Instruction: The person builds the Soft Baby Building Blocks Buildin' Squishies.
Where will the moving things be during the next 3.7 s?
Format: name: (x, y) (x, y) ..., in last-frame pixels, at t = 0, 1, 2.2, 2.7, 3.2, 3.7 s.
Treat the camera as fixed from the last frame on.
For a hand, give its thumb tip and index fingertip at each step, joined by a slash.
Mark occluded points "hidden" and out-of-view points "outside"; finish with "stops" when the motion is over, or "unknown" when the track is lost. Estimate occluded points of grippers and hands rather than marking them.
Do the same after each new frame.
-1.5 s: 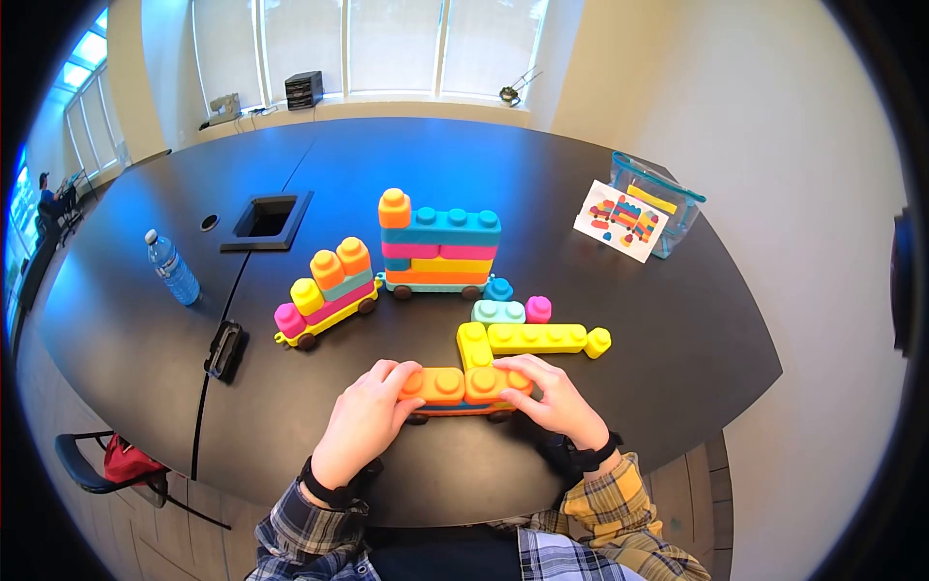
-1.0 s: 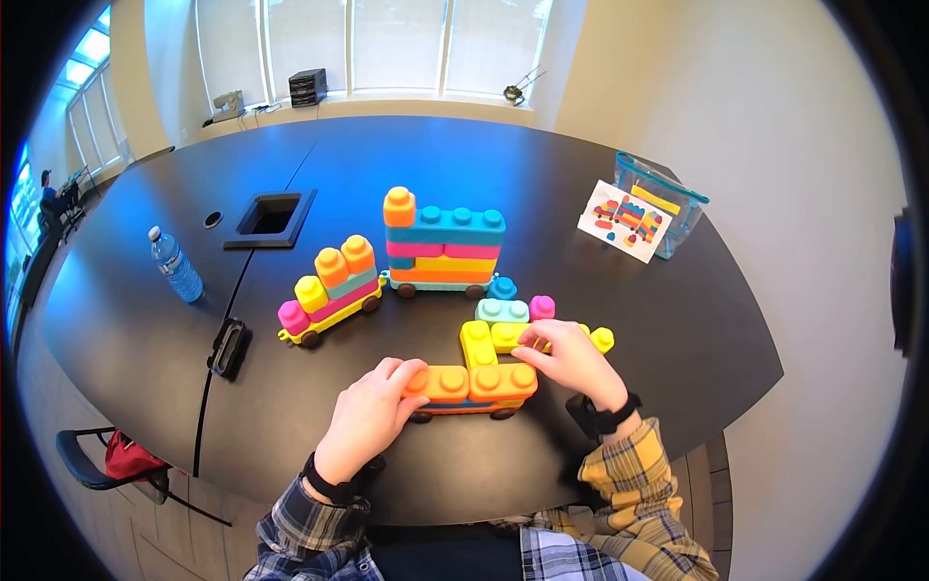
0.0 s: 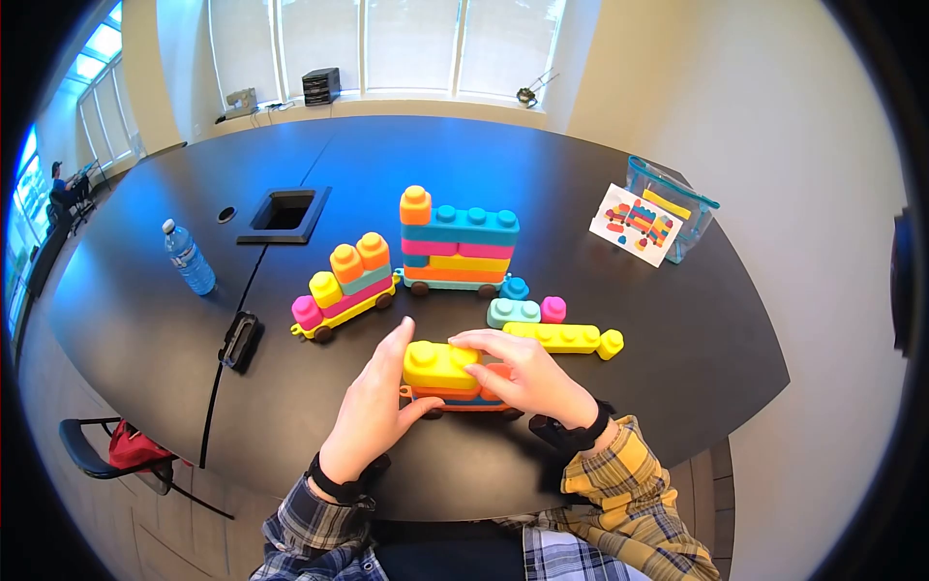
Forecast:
yellow single-stud block: (610, 344) (610, 344) (505, 372) (505, 370) (500, 381) (500, 381)
left hand: (434, 398)/(411, 318) (427, 394)/(433, 348) (427, 378)/(428, 355) stops
right hand: (471, 367)/(455, 335) (478, 381)/(466, 344) (518, 388)/(499, 347) (511, 391)/(490, 343) (521, 334)/(516, 300) (513, 289)/(524, 279)

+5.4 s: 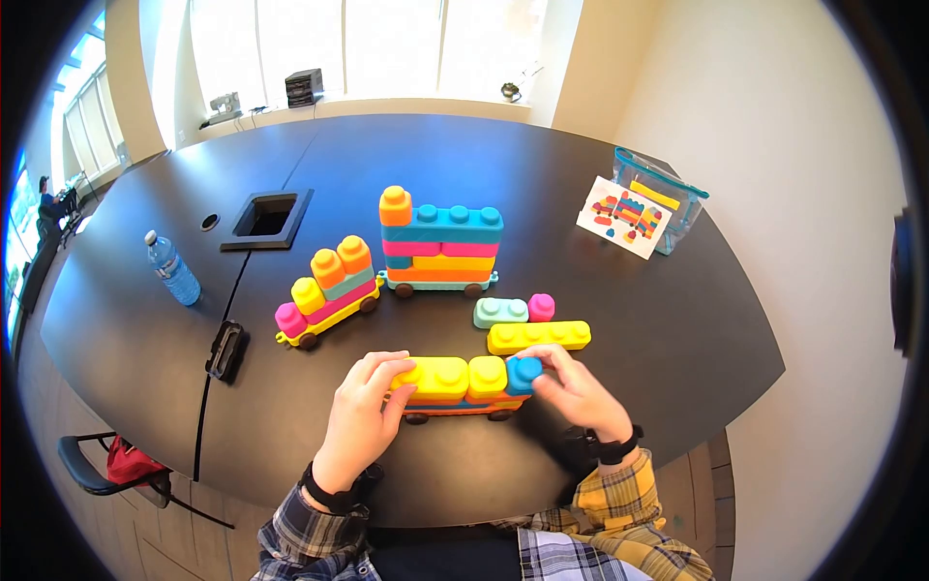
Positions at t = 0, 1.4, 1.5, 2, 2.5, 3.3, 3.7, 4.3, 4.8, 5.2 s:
blue single-stud block: (523, 373) (516, 392) stops
long yellow four-stud block: (539, 337) (466, 372) (465, 371) (464, 367) (460, 370) (455, 380) (445, 385) (460, 384) stops
mint two-stud block: (501, 311) (501, 311) (501, 311) (501, 311) (499, 313) (474, 344) (470, 356) stops
pink single-stud block: (541, 306) (541, 306) (541, 306) (541, 306) (541, 306) (541, 306) (541, 306) (541, 306) (535, 298) (543, 349)
left hand: (412, 385)/(409, 363) (401, 375)/(396, 337) stops
right hand: (530, 375)/(521, 352) (523, 364)/(527, 342) (521, 366)/(526, 344) (517, 364)/(523, 342) (521, 303)/(525, 288) (497, 342)/(495, 314) (488, 368)/(492, 334) (548, 295)/(550, 266) (534, 305)/(539, 275) (538, 370)/(534, 320)

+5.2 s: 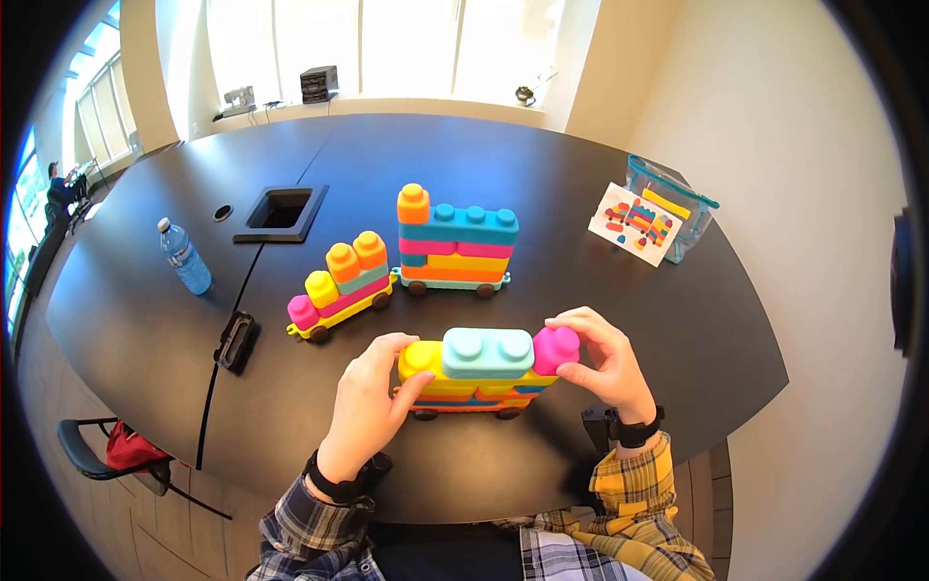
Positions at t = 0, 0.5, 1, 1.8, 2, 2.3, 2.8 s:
orange toy train wagon with blocks: (470, 402) (473, 401) (538, 345) (558, 322) stops
yellow two-stud block: (449, 389) (450, 390) (531, 314) (551, 287) (545, 282) stops
yellow single-stud block: (493, 389) (497, 389) (570, 335) (582, 307) stops
blue single-stud block: (528, 389) (525, 388) (594, 348) (604, 322) stops
long yellow four-stud block: (476, 381) (481, 380) (561, 311) (576, 281) stops
mint two-stud block: (488, 353) (489, 351) (581, 291) (590, 263) stops
pink single-stud block: (556, 349) (555, 352) (627, 318) (627, 292) stops
left hand: (425, 370)/(409, 337) (417, 375)/(404, 336) (514, 292)/(511, 263) (536, 268)/(534, 236) (503, 321)/(508, 277) (278, 401)/(285, 415) (159, 440)/(183, 450)
right hand: (549, 369)/(547, 321) (534, 377)/(542, 321) (587, 346)/(605, 315) (594, 320)/(618, 297) (614, 329)/(651, 296) (672, 377)/(673, 384) (720, 427)/(702, 441)

